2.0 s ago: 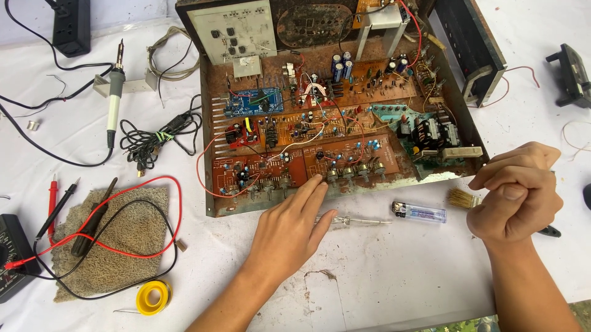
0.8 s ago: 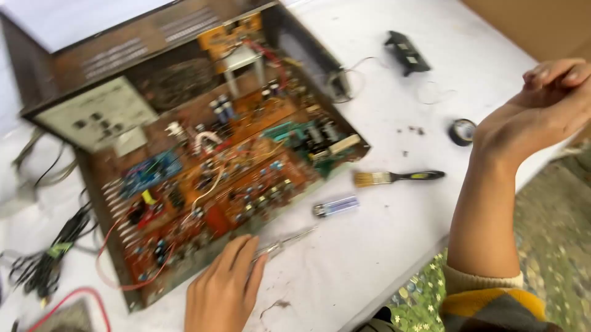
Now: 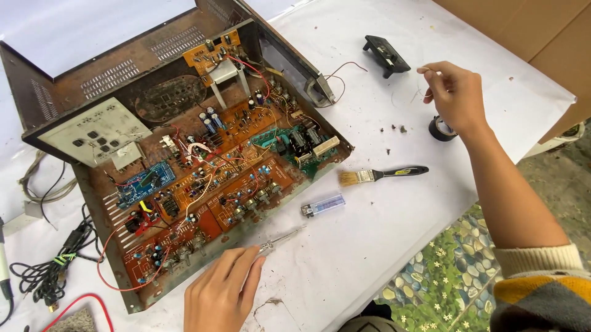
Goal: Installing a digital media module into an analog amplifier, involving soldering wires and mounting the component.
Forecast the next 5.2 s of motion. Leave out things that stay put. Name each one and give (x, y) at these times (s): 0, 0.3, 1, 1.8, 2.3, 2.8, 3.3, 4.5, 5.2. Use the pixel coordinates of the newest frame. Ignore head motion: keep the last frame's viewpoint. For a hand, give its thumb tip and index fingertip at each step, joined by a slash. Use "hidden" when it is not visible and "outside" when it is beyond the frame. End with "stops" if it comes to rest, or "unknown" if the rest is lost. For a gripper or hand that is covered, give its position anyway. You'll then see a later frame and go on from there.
thin white wire: (406, 100) (369, 146) (259, 222) (271, 192) (273, 202) (300, 133) (291, 143) (301, 148) (298, 147)
left hand: (261, 262)/(257, 251) (263, 265)/(259, 249) (216, 262)/(227, 254) (193, 269)/(205, 265) (180, 250)/(177, 239) (245, 170)/(247, 164) (254, 172)/(253, 171) (257, 179)/(252, 180) (258, 179)/(252, 179)
right hand: (430, 76)/(419, 78) (386, 126)/(370, 131) (288, 209)/(286, 214) (328, 141)/(352, 149) (345, 154)/(334, 160) (256, 104)/(257, 107) (265, 107)/(269, 112) (279, 122)/(283, 125) (285, 118)/(287, 126)

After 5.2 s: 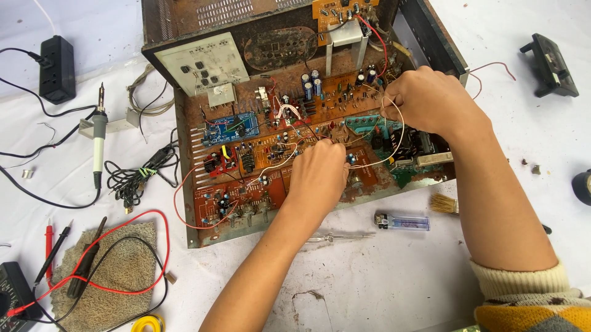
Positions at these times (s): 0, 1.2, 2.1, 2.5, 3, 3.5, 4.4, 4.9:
thin white wire: (397, 148) (333, 173) (395, 214) (386, 289) (371, 294) (308, 326) outside outside
clear purple lighter: (402, 222) (402, 222) (402, 222) (402, 222) (402, 222) (402, 222) (404, 225) (412, 208)
small brown piece: (171, 277) (171, 277) (171, 277) (171, 277) (171, 277) (171, 277) (167, 278) (268, 273)
left hand: (341, 167)/(335, 165) (332, 123)/(324, 130) (343, 173)/(361, 155) (399, 188)/(398, 171) (348, 263)/(357, 267) (316, 297)/(312, 290) (175, 280)/(167, 295) (260, 284)/(255, 284)
right hand: (399, 111)/(398, 121) (575, 296)/(498, 283) (389, 151)/(383, 160) (383, 184)/(383, 192) (391, 214)/(391, 217) (371, 263)/(364, 260) (408, 245)/(402, 219) (423, 222)/(404, 215)

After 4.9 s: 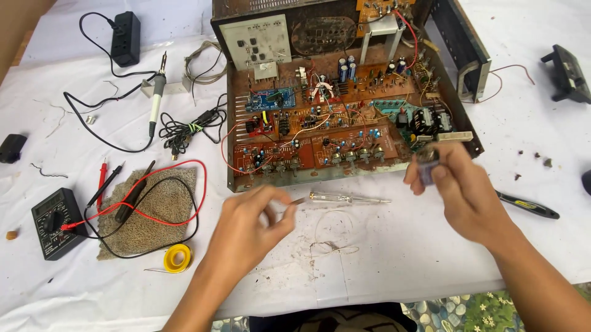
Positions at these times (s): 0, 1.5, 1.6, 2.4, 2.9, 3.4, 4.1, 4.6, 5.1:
clear purple lighter: (428, 168) (381, 170) stops
small brown piece: (298, 201) (353, 150) (355, 152) (355, 152) (360, 156) stops
left hand: (290, 211)/(286, 208) (340, 152)/(342, 150) (343, 153)/(345, 152) (345, 154)/(345, 153) (350, 157)/(351, 156) stops
right hand: (437, 169)/(420, 167) (377, 151)/(373, 183) (379, 152)/(374, 182) (383, 153)/(377, 183) (377, 156)/(376, 189) stops

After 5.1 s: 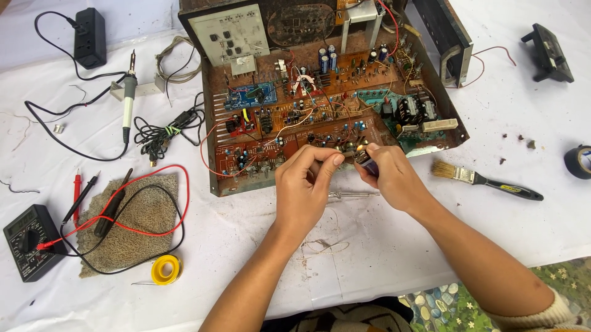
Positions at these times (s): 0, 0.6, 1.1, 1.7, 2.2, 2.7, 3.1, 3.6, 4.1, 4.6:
clear purple lighter: (368, 164) (366, 166) (366, 164) (366, 165) (362, 168) (379, 169) (392, 170) (403, 173) stops
small brown piece: (348, 155) (349, 155) (348, 155) (346, 155) (345, 154) (341, 151) (340, 152) (332, 146) stops
left hand: (337, 153)/(339, 155) (339, 155)/(342, 151) (340, 156)/(343, 153) (336, 156)/(339, 154) (337, 154)/(334, 154) (334, 155)/(328, 150) (336, 153)/(328, 148) (326, 151)/(323, 148) (327, 149)/(321, 145) (324, 147)/(317, 142)
right hand: (365, 147)/(366, 183) (367, 149)/(367, 184) (366, 149)/(367, 185) (366, 150)/(367, 185) (365, 153)/(365, 187) (384, 162)/(383, 177) (396, 182)/(403, 170) (337, 260)/(345, 240) (345, 247)/(339, 241) (335, 233)/(302, 238)

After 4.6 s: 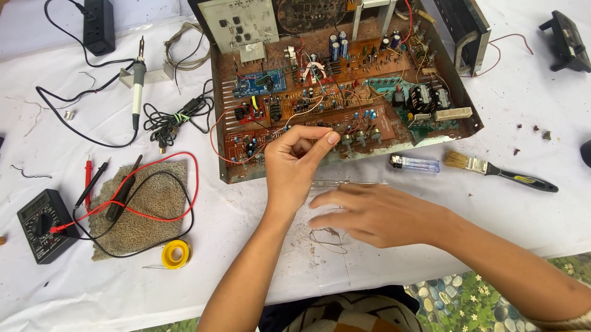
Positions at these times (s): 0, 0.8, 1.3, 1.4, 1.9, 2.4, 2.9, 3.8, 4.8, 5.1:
thin white wire: (327, 240) (425, 113) (397, 102) (398, 106) (403, 110) (441, 168) (447, 160) stops
small brown piece: (340, 132) (333, 120) (364, 119) (366, 110) (374, 86) hidden hidden hidden hidden hidden
left hand: (335, 135)/(329, 130) (327, 124)/(325, 121) (356, 124)/(355, 116) (358, 115)/(357, 107) (368, 89)/(369, 87) (380, 110)/(380, 111) (366, 108)/(377, 108) (361, 99)/(374, 104) (366, 113)/(375, 118) (362, 115)/(375, 119)
right hand: (344, 221)/(312, 226) (421, 85)/(409, 89) (388, 83)/(392, 86) (388, 89)/(389, 92) (414, 122)/(406, 120) (428, 163)/(418, 169) (438, 153)/(426, 157) (443, 150)/(431, 153) stops

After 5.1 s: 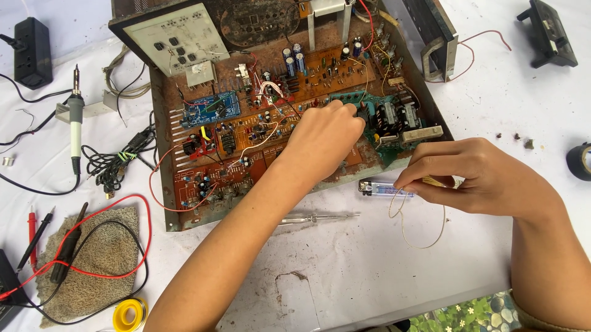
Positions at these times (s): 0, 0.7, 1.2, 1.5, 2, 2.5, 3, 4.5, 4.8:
thin white wire: (405, 226) (384, 166) (376, 168) (345, 179) (318, 176) (334, 163) (344, 158) (352, 149) (353, 151)
left hand: (327, 136)/(340, 140) (394, 147)/(392, 140) (355, 168)/(337, 171) (342, 168)/(335, 172) (334, 162)/(341, 147) (322, 146)/(329, 145) (325, 145)/(323, 142) (328, 146)/(332, 133) (329, 148)/(334, 137)
right hand: (411, 186)/(397, 191) (401, 163)/(393, 161) (401, 174)/(395, 172) (380, 242)/(363, 233) (360, 132)/(355, 128) (351, 144)/(359, 141) (351, 141)/(359, 140) (354, 150)/(363, 142) (356, 151)/(365, 141)

